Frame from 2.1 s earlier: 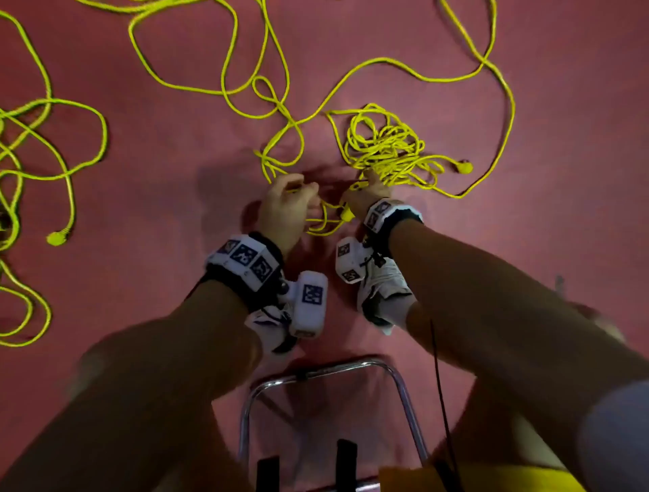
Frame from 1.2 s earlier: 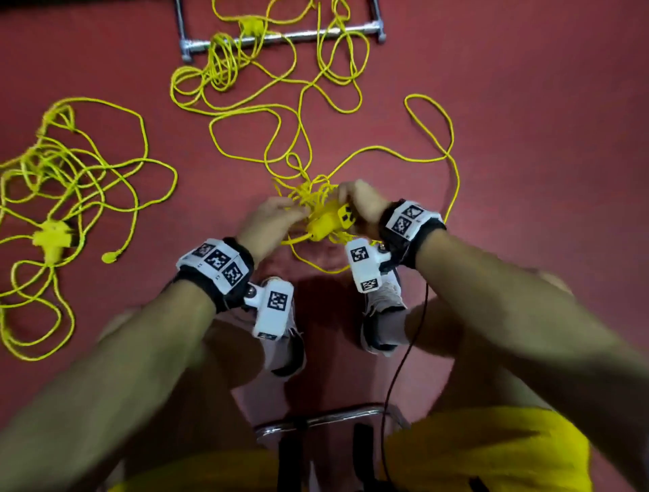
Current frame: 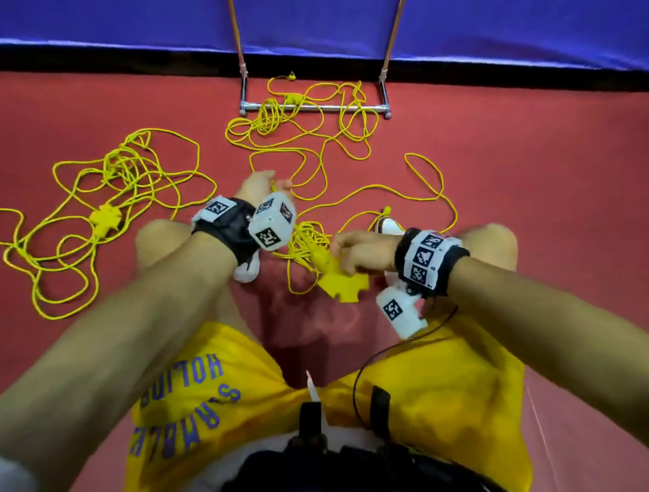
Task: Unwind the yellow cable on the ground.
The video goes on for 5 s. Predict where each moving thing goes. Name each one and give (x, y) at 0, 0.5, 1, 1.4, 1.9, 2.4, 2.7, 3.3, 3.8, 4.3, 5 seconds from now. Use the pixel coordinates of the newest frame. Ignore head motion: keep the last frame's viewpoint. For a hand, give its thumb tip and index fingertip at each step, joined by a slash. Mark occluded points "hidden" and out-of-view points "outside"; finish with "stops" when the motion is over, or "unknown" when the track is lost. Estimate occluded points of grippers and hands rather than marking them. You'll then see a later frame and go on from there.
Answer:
yellow extension cable with socket block: (314, 243) (319, 234) (328, 226) (331, 217) (322, 229) (327, 217) (319, 226) (341, 206) (336, 220) (336, 219) (329, 222)
left hand: (274, 173)/(285, 183) (339, 249)/(343, 254) (329, 227)/(342, 256) unknown
right hand: (345, 273)/(336, 263) (329, 216)/(321, 237) (350, 189)/(346, 181) (346, 214)/(338, 202) (339, 249)/(334, 246) (342, 205)/(335, 199) (329, 269)/(315, 264) (351, 197)/(348, 183) (350, 214)/(346, 199) (340, 219)/(340, 210) (358, 198)/(365, 206)

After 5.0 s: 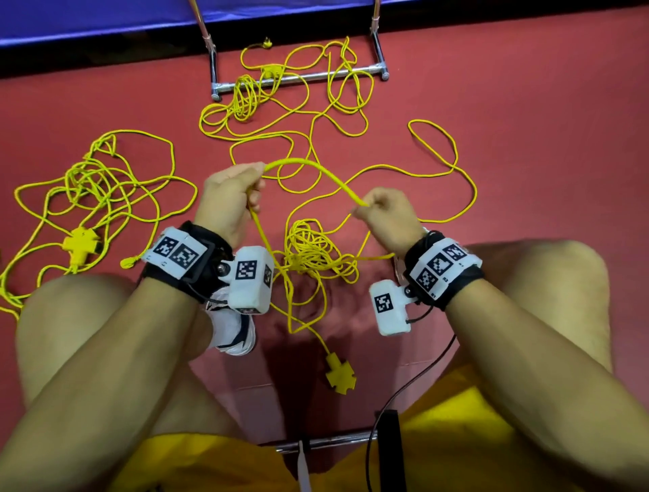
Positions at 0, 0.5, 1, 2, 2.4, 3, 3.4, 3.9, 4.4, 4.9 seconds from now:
yellow extension cable with socket block: (316, 243) (325, 241) (310, 243) (328, 200) (316, 245) (338, 220) (345, 211) (340, 200) (317, 219) (339, 220)
left hand: (259, 168)/(265, 169) (335, 298)/(356, 296) (274, 185)/(290, 195) (310, 206)/(341, 240) (297, 208)/(301, 212) (322, 209)/(344, 205) (334, 249)/(358, 243) (316, 196)/(311, 193) (302, 203)/(307, 199) (229, 178)/(230, 165)
right hand: (350, 207)/(361, 217) (372, 180)/(371, 170) (325, 271)/(318, 254) (336, 182)/(329, 140) (332, 246)/(331, 254) (335, 226)/(329, 215) (358, 182)/(353, 193) (332, 212)/(354, 195) (335, 218)/(338, 203) (378, 186)/(370, 191)

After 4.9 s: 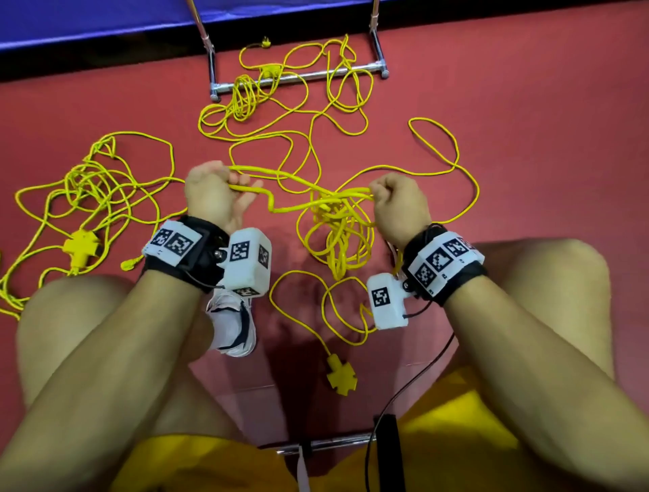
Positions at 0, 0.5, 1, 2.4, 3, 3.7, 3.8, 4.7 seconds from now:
yellow extension cable with socket block: (337, 221) (339, 232) (320, 237) (336, 210) (322, 237) (345, 175) (344, 175) (335, 214)
left hand: (225, 180)/(226, 167) (316, 223)/(320, 216) (312, 217)/(310, 222) (273, 172)/(284, 200) (309, 206)/(319, 199) (301, 174)/(307, 171) (290, 179)/(292, 171) (300, 194)/(312, 215)
right hand: (376, 187)/(368, 192) (350, 194)/(352, 204) (343, 198)/(343, 196) (373, 173)/(376, 194) (316, 236)/(300, 233) (345, 193)/(356, 171) (347, 187)/(362, 167) (370, 172)/(396, 160)

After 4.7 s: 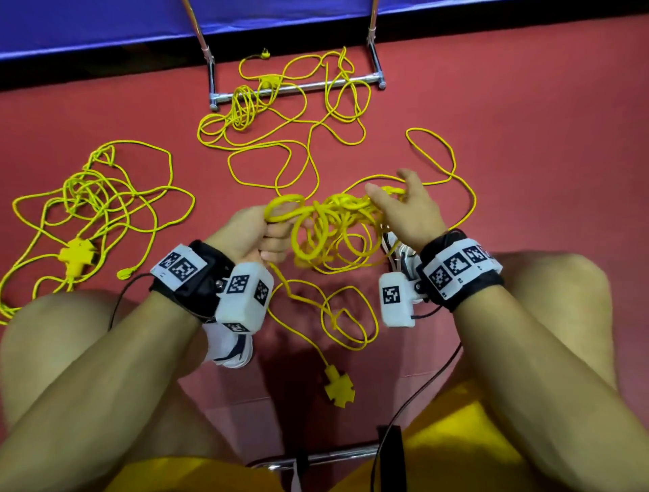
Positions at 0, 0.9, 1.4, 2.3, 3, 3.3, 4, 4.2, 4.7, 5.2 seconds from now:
yellow extension cable with socket block: (333, 225) (325, 212) (329, 223) (316, 204) (325, 210) (321, 229) (318, 230) (324, 235) (332, 246) (332, 250)
left hand: (297, 206)/(310, 226) (283, 182)/(285, 205) (309, 209)/(318, 213) (205, 161)/(208, 167) (237, 195)/(242, 201) (287, 200)/(296, 198) (287, 179)/(279, 202) (297, 181)/(283, 203) (307, 222)/(304, 221) (244, 171)/(258, 181)
right hand: (367, 183)/(393, 172) (367, 162)/(358, 201) (309, 215)/(315, 216) (369, 183)/(381, 206) (434, 149)/(440, 133) (330, 237)/(336, 203) (310, 252)/(309, 233) (311, 224)/(319, 194) (331, 199)/(337, 196) (425, 164)/(399, 188)

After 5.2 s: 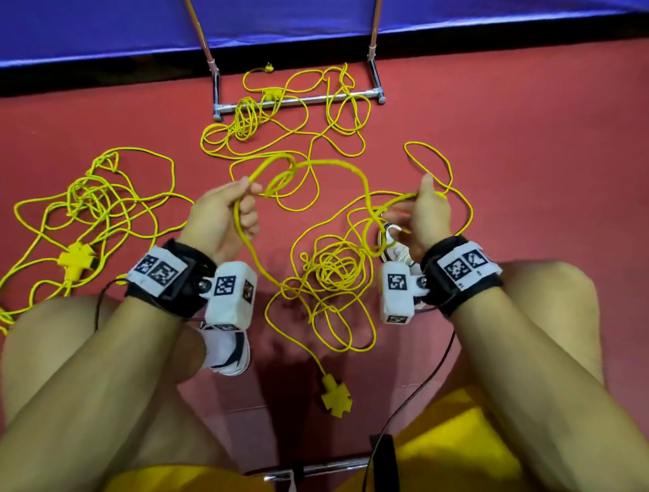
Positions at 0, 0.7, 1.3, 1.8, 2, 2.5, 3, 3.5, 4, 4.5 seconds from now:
yellow extension cable with socket block: (333, 259) (333, 263) (329, 266) (327, 266) (326, 265) (334, 263) (338, 263) (322, 276) (323, 268) (335, 263)
left hand: (249, 181)/(262, 191) (314, 239)/(327, 248) (329, 230)/(334, 238) (326, 226)/(333, 196) (324, 218)/(332, 210) (314, 234)/(299, 234) (280, 222)/(261, 239) (295, 238)/(303, 236) (303, 211)/(311, 209) (282, 224)/(262, 214)
right hand: (423, 177)/(398, 199) (353, 200)/(350, 197) (345, 208)/(340, 201) (331, 210)/(321, 224) (331, 211)/(323, 225) (357, 192)/(356, 201) (395, 198)/(398, 185) (304, 261)/(291, 248) (329, 236)/(321, 217) (379, 182)/(385, 197)

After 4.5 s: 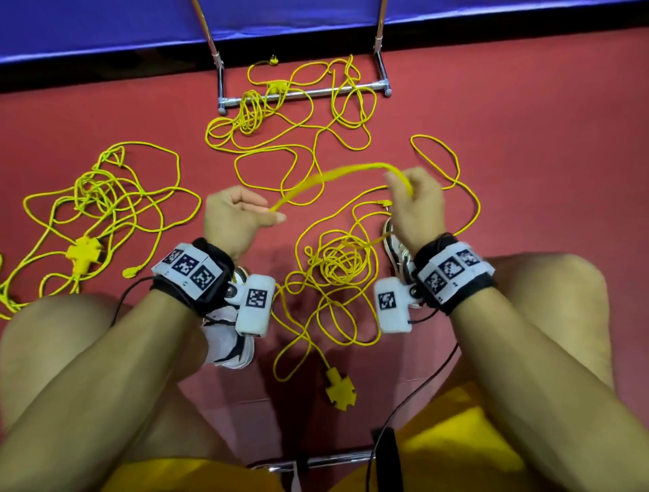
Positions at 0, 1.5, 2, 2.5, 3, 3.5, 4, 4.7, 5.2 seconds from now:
yellow extension cable with socket block: (340, 256) (341, 256) (340, 259) (341, 262) (343, 261) (340, 260) (332, 275) (334, 296) (334, 302)
left hand: (287, 217)/(266, 206) (326, 238)/(337, 240) (318, 231)/(317, 222) (320, 229)/(325, 233) (318, 255)/(321, 250) (302, 251)/(295, 246) (282, 267)/(281, 257) (306, 277)/(307, 267) (316, 292)/(332, 306)
right hand: (385, 174)/(391, 189) (355, 189)/(364, 181) (348, 198)/(379, 199) (347, 205)/(363, 202) (380, 198)/(391, 182) (379, 195)/(390, 174) (365, 218)/(394, 200) (374, 216)/(353, 239) (334, 253)/(330, 253)

